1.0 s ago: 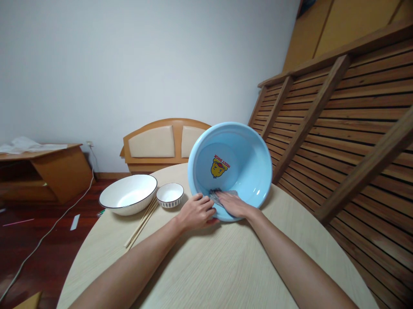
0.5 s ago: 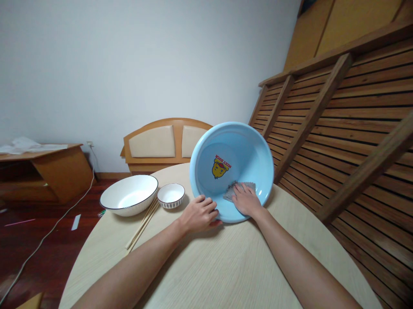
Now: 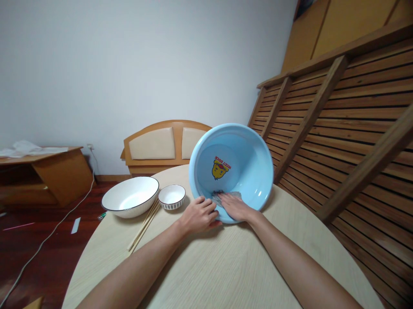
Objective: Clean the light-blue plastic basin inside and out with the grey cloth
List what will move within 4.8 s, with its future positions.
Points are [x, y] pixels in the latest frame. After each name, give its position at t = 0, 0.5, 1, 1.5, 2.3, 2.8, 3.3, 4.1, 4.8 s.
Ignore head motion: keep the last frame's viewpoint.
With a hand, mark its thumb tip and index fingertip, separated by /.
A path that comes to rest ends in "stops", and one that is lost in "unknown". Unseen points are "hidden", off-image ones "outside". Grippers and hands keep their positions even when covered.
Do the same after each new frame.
light-blue plastic basin: [231, 173] [231, 173] [232, 172] [232, 172] [231, 172] [231, 171] [231, 172] [226, 169] [224, 167]
grey cloth: [226, 197] [228, 198] [224, 197] [242, 189] [239, 193] [224, 200] [240, 199] [223, 204] [234, 201]
left hand: [223, 221]/[213, 216] [222, 222]/[213, 215] [222, 222]/[214, 213] [221, 222]/[212, 213] [221, 221]/[212, 214] [221, 222]/[212, 214] [221, 223]/[210, 214] [218, 217]/[209, 208] [212, 212]/[209, 208]
right hand: [222, 201]/[216, 195] [225, 203]/[219, 196] [212, 201]/[208, 197] [231, 197]/[231, 188] [227, 200]/[227, 191] [217, 206]/[209, 197] [231, 210]/[227, 198] [219, 212]/[210, 200] [231, 214]/[224, 196]

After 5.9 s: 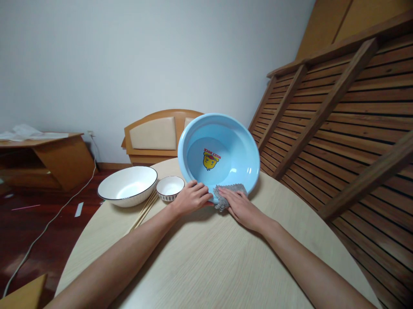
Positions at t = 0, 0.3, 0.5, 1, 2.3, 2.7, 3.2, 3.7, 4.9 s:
grey cloth: [228, 195] [227, 195] [237, 192] [226, 196] [226, 198] [236, 195] [235, 195] [232, 196] [220, 188]
left hand: [215, 203]/[209, 197] [216, 203]/[212, 197] [217, 203]/[212, 197] [216, 205]/[212, 198] [216, 206]/[213, 200] [216, 206]/[212, 201] [217, 206]/[213, 200] [217, 207]/[213, 202] [215, 208]/[212, 205]
right hand: [229, 206]/[215, 193] [229, 206]/[214, 194] [240, 201]/[226, 193] [228, 207]/[213, 196] [231, 209]/[216, 198] [238, 206]/[224, 197] [234, 206]/[223, 196] [228, 209]/[220, 196] [210, 193]/[205, 188]

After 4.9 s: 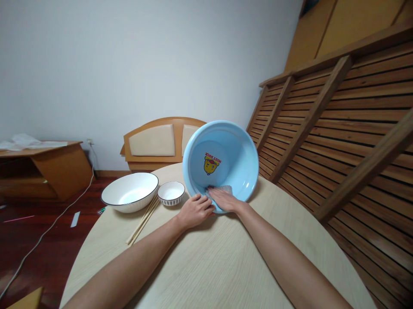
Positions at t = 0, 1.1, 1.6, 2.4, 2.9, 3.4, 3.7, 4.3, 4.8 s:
light-blue plastic basin: [221, 167] [225, 169] [226, 169] [227, 168] stops
grey cloth: [219, 192] [226, 192] [228, 192] [234, 190] [236, 189] [234, 191] [237, 190] [231, 192] [241, 188]
left hand: [215, 211]/[212, 208] [216, 215]/[209, 210] [218, 216]/[208, 209] [221, 216]/[211, 210] [220, 214]/[212, 209] [222, 216]/[217, 210] stops
right hand: [210, 197]/[205, 193] [215, 197]/[213, 192] [216, 196]/[214, 191] [219, 196]/[219, 189] [222, 194]/[222, 188] [222, 195]/[219, 190] [221, 194]/[221, 189] [222, 197]/[219, 191] [226, 195]/[225, 188]

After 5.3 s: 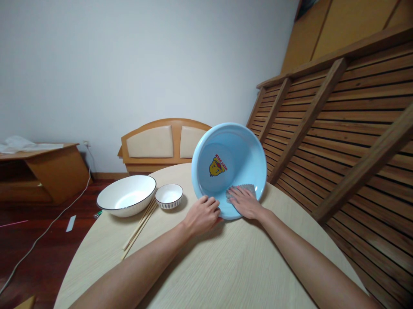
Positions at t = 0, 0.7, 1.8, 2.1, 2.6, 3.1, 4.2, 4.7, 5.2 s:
grey cloth: [241, 191] [234, 201] [244, 196] [241, 197] [242, 197] [237, 200] [227, 194] [229, 195] [240, 189]
right hand: [229, 199]/[227, 191] [226, 209]/[220, 199] [233, 206]/[228, 194] [231, 206]/[226, 195] [231, 206]/[226, 195] [229, 207]/[223, 196] [216, 200]/[212, 195] [217, 197]/[216, 192] [227, 194]/[227, 188]

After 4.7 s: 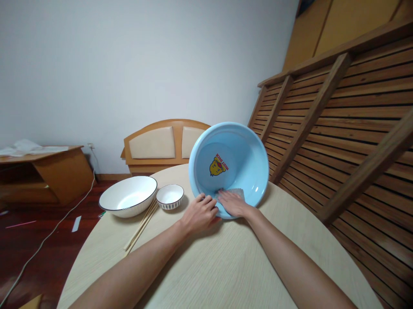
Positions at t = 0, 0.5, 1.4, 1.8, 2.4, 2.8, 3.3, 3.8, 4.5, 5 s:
light-blue plastic basin: [228, 170] [232, 171] [231, 169] [228, 168] [228, 167] [226, 167] [226, 167] [224, 164] [220, 163] [218, 164]
grey cloth: [230, 195] [242, 189] [242, 190] [237, 193] [239, 192] [223, 198] [225, 197] [220, 198] [223, 196] [228, 194]
left hand: [220, 218]/[214, 212] [219, 215]/[212, 208] [222, 219]/[214, 208] [219, 217]/[212, 207] [215, 213]/[209, 204] [209, 211]/[205, 201] [210, 210]/[205, 201] [209, 203]/[204, 194] [210, 201]/[202, 195] [212, 200]/[205, 195]
right hand: [219, 198]/[217, 192] [228, 195]/[229, 188] [226, 196]/[228, 189] [224, 198]/[224, 191] [226, 198]/[225, 191] [214, 203]/[209, 193] [216, 203]/[212, 193] [215, 204]/[208, 192] [220, 207]/[212, 192] [227, 206]/[219, 193]

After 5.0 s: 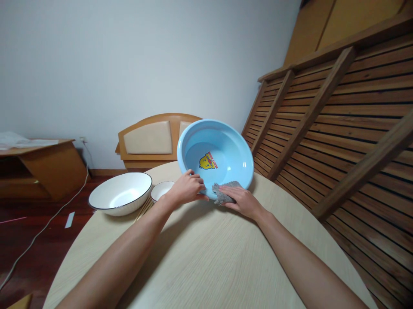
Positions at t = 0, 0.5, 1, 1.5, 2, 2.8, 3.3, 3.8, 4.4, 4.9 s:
light-blue plastic basin: [216, 160] [216, 160] [216, 161] [217, 161] [222, 163] [219, 166] [223, 166] stops
grey cloth: [225, 191] [220, 194] [218, 195] [223, 193] [231, 192] [230, 191] [228, 197] [229, 195] [227, 189] [223, 190]
left hand: [209, 198]/[202, 192] [207, 199]/[200, 193] [207, 199]/[200, 193] [208, 201]/[201, 194] [209, 205]/[202, 198] [212, 212]/[209, 207] [216, 212]/[212, 207] [217, 213]/[213, 208] [219, 214]/[214, 210] [221, 216]/[216, 211]
right hand: [224, 203]/[216, 191] [218, 201]/[210, 191] [215, 200]/[207, 191] [221, 195]/[212, 190] [224, 197]/[216, 191] [223, 198]/[219, 190] [223, 202]/[217, 193] [222, 201]/[216, 193] [218, 194]/[214, 189] [215, 196]/[211, 190]

